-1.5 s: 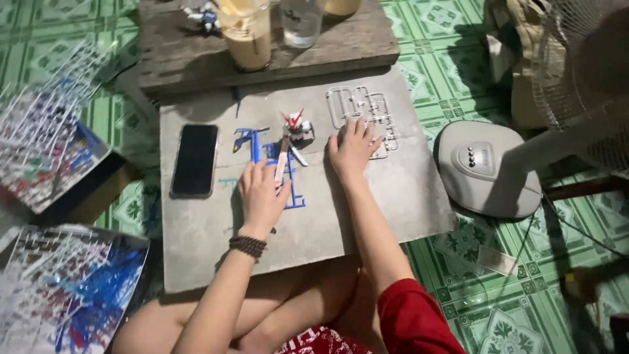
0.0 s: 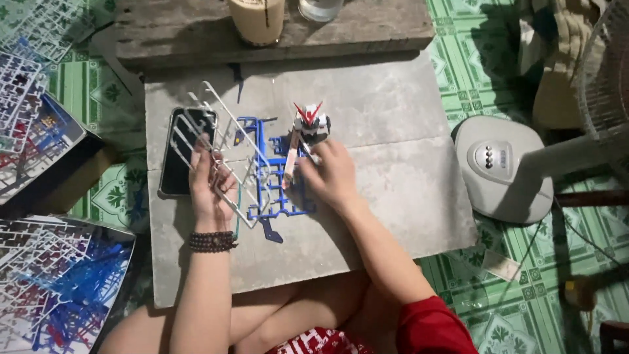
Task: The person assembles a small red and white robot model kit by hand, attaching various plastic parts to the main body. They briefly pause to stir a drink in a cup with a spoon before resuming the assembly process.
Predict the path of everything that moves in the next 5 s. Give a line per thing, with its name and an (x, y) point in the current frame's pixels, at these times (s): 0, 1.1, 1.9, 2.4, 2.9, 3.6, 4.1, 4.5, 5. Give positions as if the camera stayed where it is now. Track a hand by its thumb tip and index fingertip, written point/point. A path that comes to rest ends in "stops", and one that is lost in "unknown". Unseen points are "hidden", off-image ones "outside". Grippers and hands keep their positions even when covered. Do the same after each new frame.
red and white robot model: (312, 124) (312, 124) (322, 111) (339, 123) (341, 121) stops
white plastic sprue frame: (221, 155) (257, 168) (243, 164) (243, 164) (243, 164) (243, 164) (243, 164) (280, 161) (301, 153)
blue plastic sprue frame: (274, 169) (274, 169) (274, 169) (274, 169) (274, 169) (274, 169) (274, 169) (298, 168) (314, 164)
pink nail file: (291, 160) (291, 160) (291, 160) (291, 160) (291, 160) (291, 160) (291, 160) (317, 146) hidden
left hand: (202, 151)/(202, 139) (247, 157)/(200, 131) (309, 120)/(285, 74) (302, 128)/(295, 112) (207, 165)/(194, 151) (202, 180)/(179, 161) (214, 184)/(198, 172) (276, 180)/(258, 154) (300, 174)/(281, 140)
right hand: (304, 158)/(314, 152) (326, 131)/(328, 125) (341, 124)/(345, 115) (332, 125)/(343, 100) (331, 125)/(342, 96) (343, 116)/(349, 96) (346, 114)/(350, 97) (347, 114)/(350, 98) (330, 130)/(345, 102)

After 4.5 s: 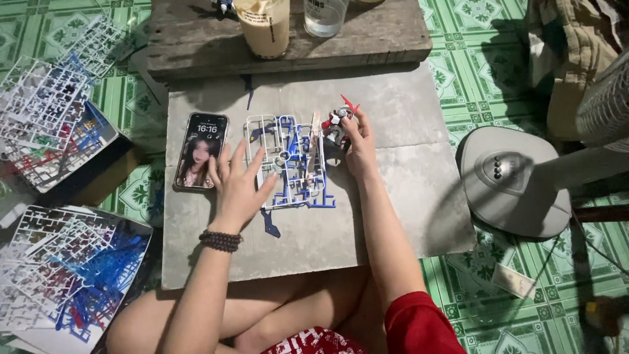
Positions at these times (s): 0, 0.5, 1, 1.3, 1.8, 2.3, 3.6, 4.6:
red and white robot model: (340, 123) (335, 121) (329, 122) (328, 127) (328, 129) (344, 127) (386, 112) (390, 112)
white plastic sprue frame: (284, 161) (302, 154) stops
blue plastic sprue frame: (296, 165) (310, 161) stops
left hand: (277, 176)/(262, 153) (297, 170)/(283, 141) (286, 160)/(267, 137) (279, 160)/(266, 142) (266, 157)/(269, 161) (275, 160)/(270, 156) (279, 163)/(274, 147) (278, 162)/(274, 147)
right hand: (346, 119)/(350, 106) (327, 132)/(342, 108) (316, 138)/(335, 111) (314, 140)/(327, 117) (315, 145)/(328, 113) (333, 135)/(350, 118) (371, 120)/(401, 103) (377, 122)/(394, 111)

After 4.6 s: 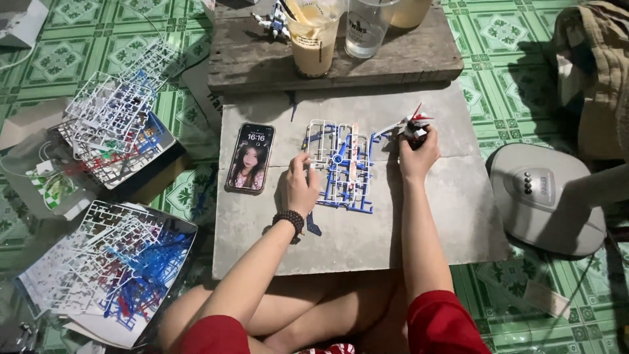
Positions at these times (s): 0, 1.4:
left hand: (312, 172)/(309, 158) (281, 205)/(282, 197)

